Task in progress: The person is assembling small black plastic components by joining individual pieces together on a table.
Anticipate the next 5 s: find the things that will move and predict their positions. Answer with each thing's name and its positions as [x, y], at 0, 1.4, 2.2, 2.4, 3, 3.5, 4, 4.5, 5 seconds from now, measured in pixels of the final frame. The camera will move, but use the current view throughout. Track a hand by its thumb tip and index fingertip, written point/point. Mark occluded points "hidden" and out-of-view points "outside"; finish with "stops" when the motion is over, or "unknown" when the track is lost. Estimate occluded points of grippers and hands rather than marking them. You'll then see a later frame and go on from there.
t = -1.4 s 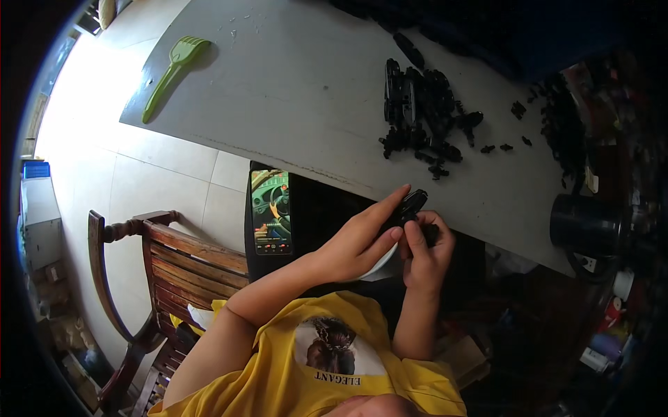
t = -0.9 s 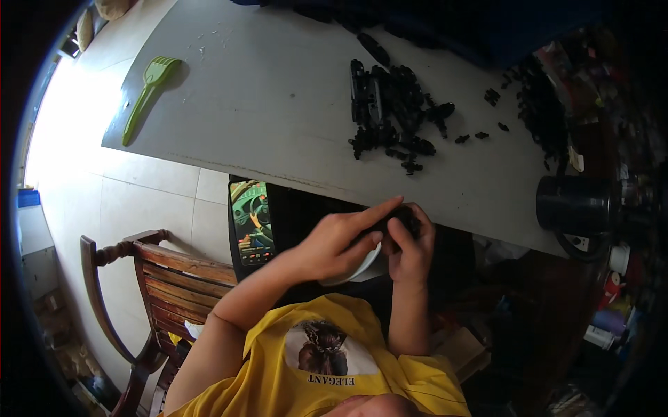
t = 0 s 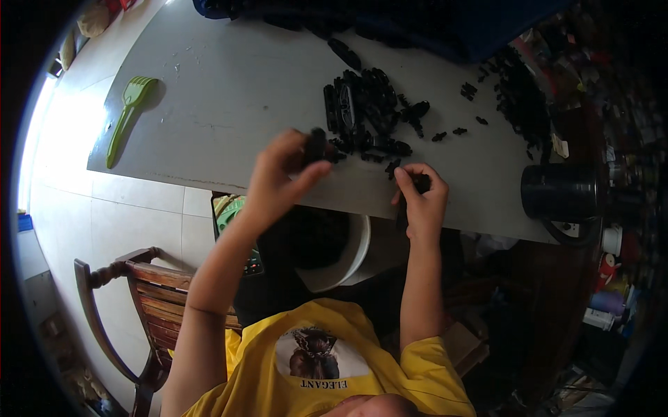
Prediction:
black oblong plastic housing: [420, 183] [378, 226] hidden hidden hidden hidden hidden hidden hidden
black oblong plastic housing: [314, 147] [357, 215] hidden hidden hidden hidden hidden hidden hidden
black oblong plastic housing: [331, 107] [331, 107] [327, 107] [318, 101] [341, 169] [367, 191] [382, 219] [394, 172] [397, 212]
black oblong plastic housing: [348, 105] [348, 105] [348, 105] [348, 105] [348, 105] [348, 105] [348, 105] [341, 95] [359, 154]
small black plastic clip: hidden hidden [372, 162] [383, 163] [366, 203] hidden hidden hidden hidden
small black plastic clip: hidden hidden hidden hidden [385, 170] [385, 170] [385, 170] [384, 162] [366, 199]
left hand: [324, 167]/[320, 145] [344, 245]/[356, 187] [315, 118]/[325, 102] [311, 114]/[309, 104] [329, 180]/[339, 154] [356, 224]/[360, 165] [356, 244]/[382, 196] [320, 116]/[354, 92] [341, 166]/[349, 149]
right hand: [396, 169]/[398, 173] [349, 227]/[356, 217] [373, 165]/[381, 159] [375, 173]/[388, 170] [366, 209]/[368, 201] [364, 221]/[361, 209] [371, 224]/[373, 211] [383, 165]/[393, 171] [363, 205]/[368, 197]

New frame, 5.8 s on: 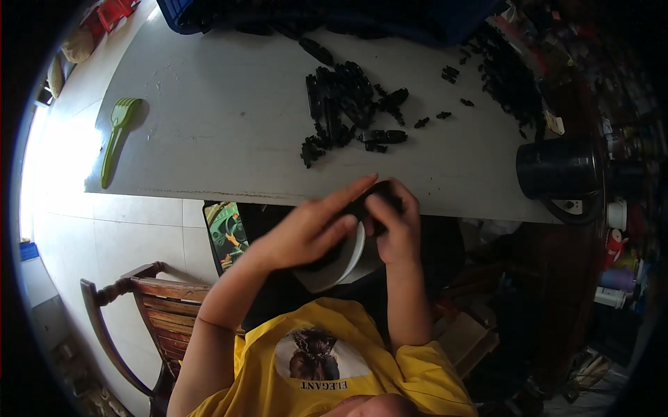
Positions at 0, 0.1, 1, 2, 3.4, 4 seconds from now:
black oblong plastic housing: [372, 198] [401, 200] [382, 181] hidden hidden hidden
black oblong plastic housing: [312, 97] [312, 97] [310, 161] [334, 232] hidden hidden
black oblong plastic housing: hidden hidden [331, 119] [331, 119] [345, 168] [357, 195]
small black plastic clip: [376, 148] [376, 148] [348, 175] hidden hidden hidden
left hand: [340, 218]/[365, 169] [315, 163]/[340, 132] [306, 169]/[314, 152] [313, 208]/[331, 179] [335, 190]/[342, 147] [341, 221]/[358, 168]
right hand: [374, 191]/[375, 187] [421, 176]/[408, 174] [349, 179]/[353, 175] [320, 238]/[328, 228] [349, 187]/[351, 183] [350, 202]/[355, 189]

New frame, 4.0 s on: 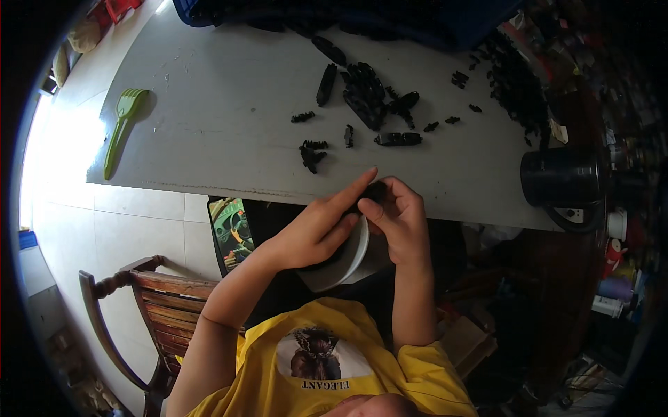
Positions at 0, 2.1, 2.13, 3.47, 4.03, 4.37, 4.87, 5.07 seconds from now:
black oblong plastic housing: [327, 84] [347, 171] [338, 169] [392, 198] [398, 209] [381, 226] hidden hidden
black oblong plastic housing: [361, 111] [361, 111] [361, 111] [368, 167] [366, 181] [360, 216] hidden hidden
left hand: [351, 221]/[370, 169] [257, 138]/[273, 122] [263, 133]/[280, 116] [352, 194]/[359, 143] [354, 206]/[361, 156] [339, 241]/[360, 194] [385, 144]/[394, 133] [394, 134]/[395, 124]
right hand: [361, 202]/[366, 190] [334, 172]/[335, 169] [325, 170]/[330, 162] [364, 195]/[363, 184] [364, 199]/[366, 194] [350, 221]/[352, 215] [375, 171]/[385, 156] [387, 175]/[396, 164]

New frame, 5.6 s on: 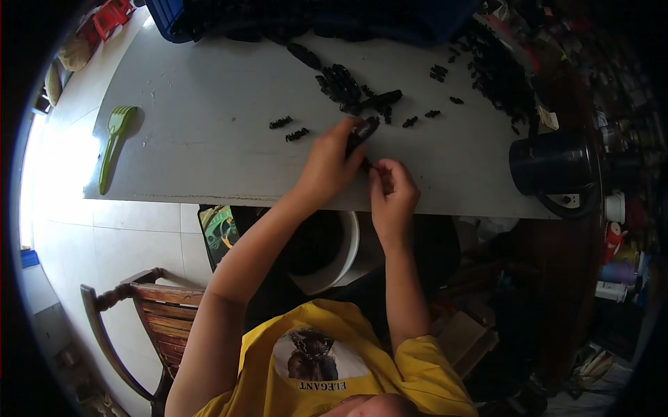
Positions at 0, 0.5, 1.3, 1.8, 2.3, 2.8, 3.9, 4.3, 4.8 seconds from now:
black oblong plastic housing: [361, 133] [359, 130] [346, 158] [361, 183] [379, 152] [384, 161] [409, 193] [432, 170] [412, 126]
black oblong plastic housing: hidden hidden hidden [333, 89] [333, 89] [337, 87] [394, 181] hidden hidden
small black plastic clip: [367, 165] [371, 168] [362, 187] hidden hidden hidden hidden hidden hidden
small black plastic clip: hidden hidden [351, 134] [351, 134] [351, 134] [360, 153] hidden hidden hidden
left hand: [366, 147]/[359, 121] [369, 144]/[358, 129] [346, 177]/[350, 153] [348, 206]/[359, 158] [299, 123]/[317, 100] [320, 86]/[331, 78] [375, 197]/[396, 155] [384, 108]/[389, 89] [371, 98]/[374, 97]
right hand: [374, 170]/[376, 164] [381, 166]/[383, 161] [368, 191]/[370, 186] [368, 185]/[370, 181] [366, 151]/[374, 136] [364, 159]/[369, 158] [388, 192]/[391, 182] [451, 147]/[437, 147] [406, 129]/[410, 127]

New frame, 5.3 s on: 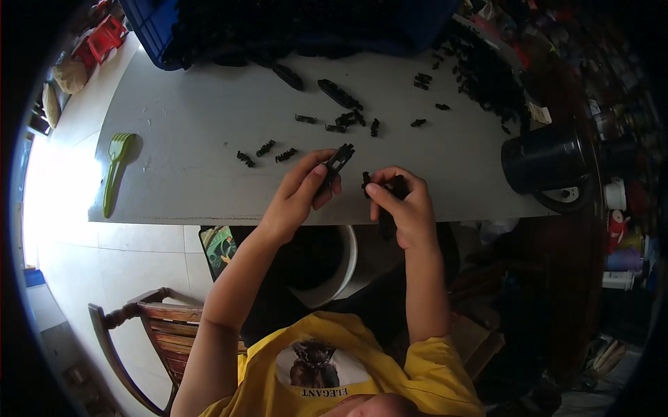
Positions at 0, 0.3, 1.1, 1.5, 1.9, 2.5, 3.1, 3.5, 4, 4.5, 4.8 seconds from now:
black oblong plastic housing: [397, 189] [370, 200] hidden hidden hidden hidden hidden hidden hidden hidden hidden
black oblong plastic housing: [334, 167] [337, 170] [358, 222] [337, 256] hidden hidden hidden hidden hidden hidden hidden
black oblong plastic housing: [288, 76] [288, 76] [288, 76] [288, 76] [288, 76] [293, 96] [304, 193] [309, 207] [308, 208] [345, 209] [382, 173]
small black plastic clip: [366, 182] [342, 196] hidden hidden hidden hidden hidden hidden hidden hidden hidden
small black plastic clip: hidden hidden hidden hidden hidden hidden [386, 160] [391, 157] [319, 220] hidden hidden
left hand: [324, 166]/[338, 154] [327, 178]/[334, 156] [342, 245]/[349, 203] [315, 276]/[321, 241] [235, 200]/[246, 181] [278, 100]/[292, 78] [300, 200]/[303, 179] [301, 213]/[312, 198] [306, 221]/[311, 196] [337, 239]/[345, 192] [338, 132]/[356, 102]
right hand: [368, 188]/[372, 185] [347, 201]/[345, 195] [346, 230]/[353, 222] [329, 257]/[332, 241] [262, 164]/[254, 145] [380, 151]/[379, 132] [394, 159]/[394, 151] [388, 161]/[395, 165] [320, 232]/[321, 222] [345, 216]/[351, 209] [385, 165]/[388, 153]

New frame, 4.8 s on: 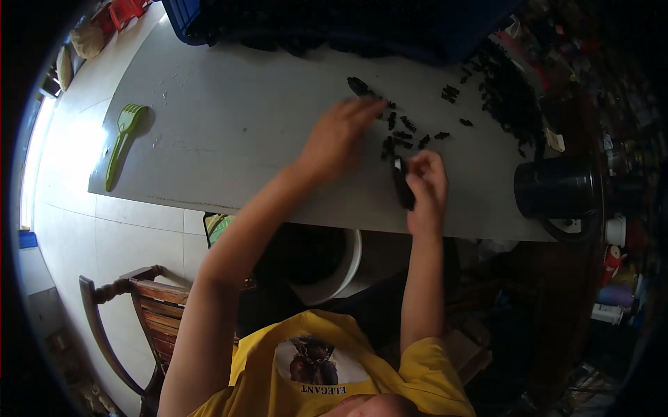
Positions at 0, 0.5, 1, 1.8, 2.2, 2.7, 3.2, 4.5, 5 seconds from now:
black oblong plastic housing: [403, 182] [350, 143] stops
black oblong plastic housing: [362, 91] [319, 104] [326, 176] [345, 187] [368, 192] [412, 158] [386, 113] [370, 233] [354, 245]
black oblong plastic housing: hidden hidden hidden hidden hidden hidden [289, 50] [288, 208] [312, 223]
small black plastic clip: hidden [388, 146] [376, 177] hidden hidden hidden hidden hidden hidden
small black plastic clip: hidden hidden [368, 115] [368, 115] [368, 115] [368, 115] [374, 111] [338, 225] [319, 234]
left hand: [361, 133]/[384, 106] [313, 113]/[316, 93] [324, 182]/[331, 162] [337, 212]/[348, 164] [333, 169]/[351, 133] [277, 84]/[291, 66] [275, 71]/[286, 62] [279, 219]/[291, 196] [311, 245]/[312, 207]
right hand: [405, 174]/[409, 162] [411, 151]/[406, 145] [378, 180]/[382, 180] [345, 201]/[350, 185] [379, 184]/[380, 184] [403, 139]/[397, 146] [373, 111]/[383, 112] [351, 224]/[351, 220] [328, 240]/[329, 237]

